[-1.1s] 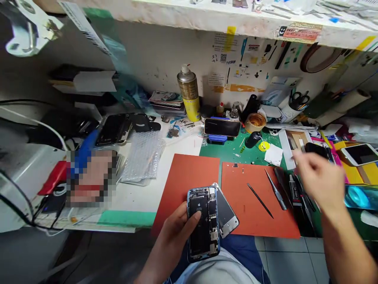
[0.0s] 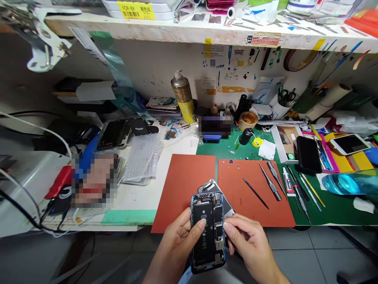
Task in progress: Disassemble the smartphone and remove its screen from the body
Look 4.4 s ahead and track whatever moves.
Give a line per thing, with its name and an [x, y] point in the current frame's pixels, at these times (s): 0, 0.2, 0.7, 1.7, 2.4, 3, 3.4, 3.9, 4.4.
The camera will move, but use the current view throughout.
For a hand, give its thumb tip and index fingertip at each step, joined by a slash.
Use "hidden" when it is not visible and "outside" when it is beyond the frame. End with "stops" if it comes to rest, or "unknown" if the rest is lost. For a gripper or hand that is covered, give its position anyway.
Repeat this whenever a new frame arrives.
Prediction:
opened blue smartphone body: [208, 232] [209, 233] [209, 235] [207, 213] [198, 203] [199, 202] [197, 202] [196, 202] [184, 204]
left hand: [210, 218]/[216, 211] [209, 218]/[216, 209] [210, 219]/[216, 209] [195, 198]/[211, 193] [185, 194]/[197, 189] [186, 190]/[195, 190] [186, 191]/[195, 189] [186, 191]/[196, 189] [172, 195]/[179, 199]
right hand: [225, 224]/[222, 244] [225, 223]/[222, 243] [226, 226]/[221, 244] [234, 244]/[238, 267] outside [223, 230]/[218, 240] [220, 229]/[215, 240] [218, 227]/[213, 238] [220, 226]/[216, 229]

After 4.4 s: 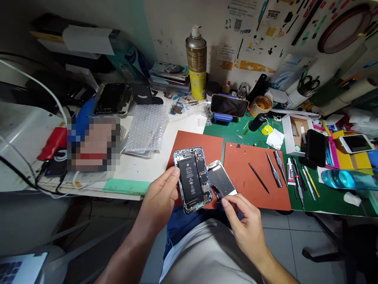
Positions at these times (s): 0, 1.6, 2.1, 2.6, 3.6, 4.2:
opened blue smartphone body: [193, 179] hidden hidden hidden [193, 188] [191, 189]
dark tweezers: [303, 178] [303, 178] [303, 174] [296, 166] [237, 207] [236, 207]
right hand: [226, 203]/[221, 205] [305, 181]/[301, 182] [305, 182]/[300, 182] [296, 167]/[297, 168] [235, 207]/[229, 203] [235, 206]/[227, 202]

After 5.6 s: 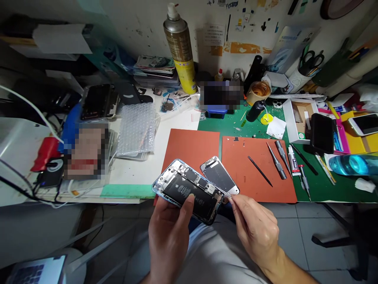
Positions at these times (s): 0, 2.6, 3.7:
opened blue smartphone body: [188, 192] hidden [174, 180]
dark tweezers: [235, 204] [301, 158] [307, 164]
right hand: [237, 203]/[229, 200] [295, 167]/[291, 165] [228, 199]/[233, 183]

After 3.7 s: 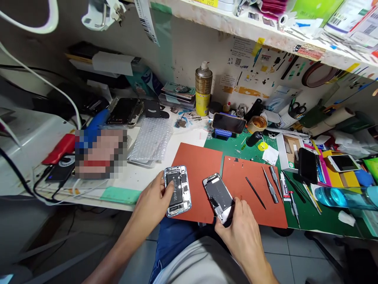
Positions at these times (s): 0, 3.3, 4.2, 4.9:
detached smartphone screen: [219, 198] [211, 187] stops
gray precision screwdriver: [276, 181] hidden [218, 161] [213, 163]
left hand: [173, 180]/[169, 172] [212, 189]/[213, 179] [214, 196]/[215, 186] [211, 197]/[215, 193]

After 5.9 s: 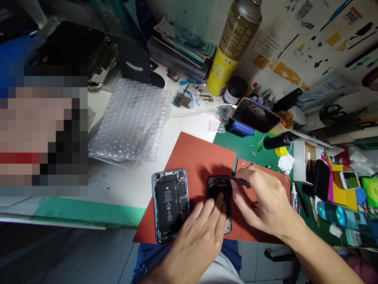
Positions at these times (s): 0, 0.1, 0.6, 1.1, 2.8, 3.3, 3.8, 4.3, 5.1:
opened blue smartphone body: [171, 204] [171, 204] [171, 204] [171, 204] [176, 200] [174, 182] [184, 147] [180, 152] [180, 152]
gray precision screwdriver: [239, 181] [239, 180] [243, 178] [260, 173] [296, 198] stops
left hand: [218, 220]/[225, 206] [217, 220]/[225, 205] [219, 221]/[226, 206] [214, 177]/[216, 180] [193, 213]/[163, 200] [182, 192]/[171, 184] [192, 164]/[182, 151] [157, 150]/[150, 139] [210, 223]/[213, 200]
right hand: [237, 184]/[234, 182] [237, 184]/[234, 181] [235, 182]/[237, 175] [260, 170]/[266, 167] [293, 204]/[291, 201] [298, 211]/[299, 208] [286, 230]/[281, 225] [278, 236]/[269, 228] [290, 209]/[281, 206]

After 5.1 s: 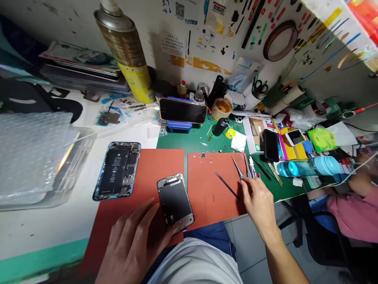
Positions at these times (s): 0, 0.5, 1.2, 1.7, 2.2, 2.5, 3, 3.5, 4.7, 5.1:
silver screwdriver with red cap: [263, 189] [263, 189] [273, 186] [201, 169] [182, 173] [181, 173] [176, 176] [176, 173] [174, 175] [172, 173]
right hand: [243, 182]/[240, 182] [269, 176]/[264, 178] [271, 181]/[274, 186] [207, 165]/[214, 154] [190, 175]/[181, 167] [189, 175]/[179, 166] [180, 180]/[170, 176] [174, 175]/[177, 178] [178, 177]/[177, 179] [177, 176]/[174, 176]

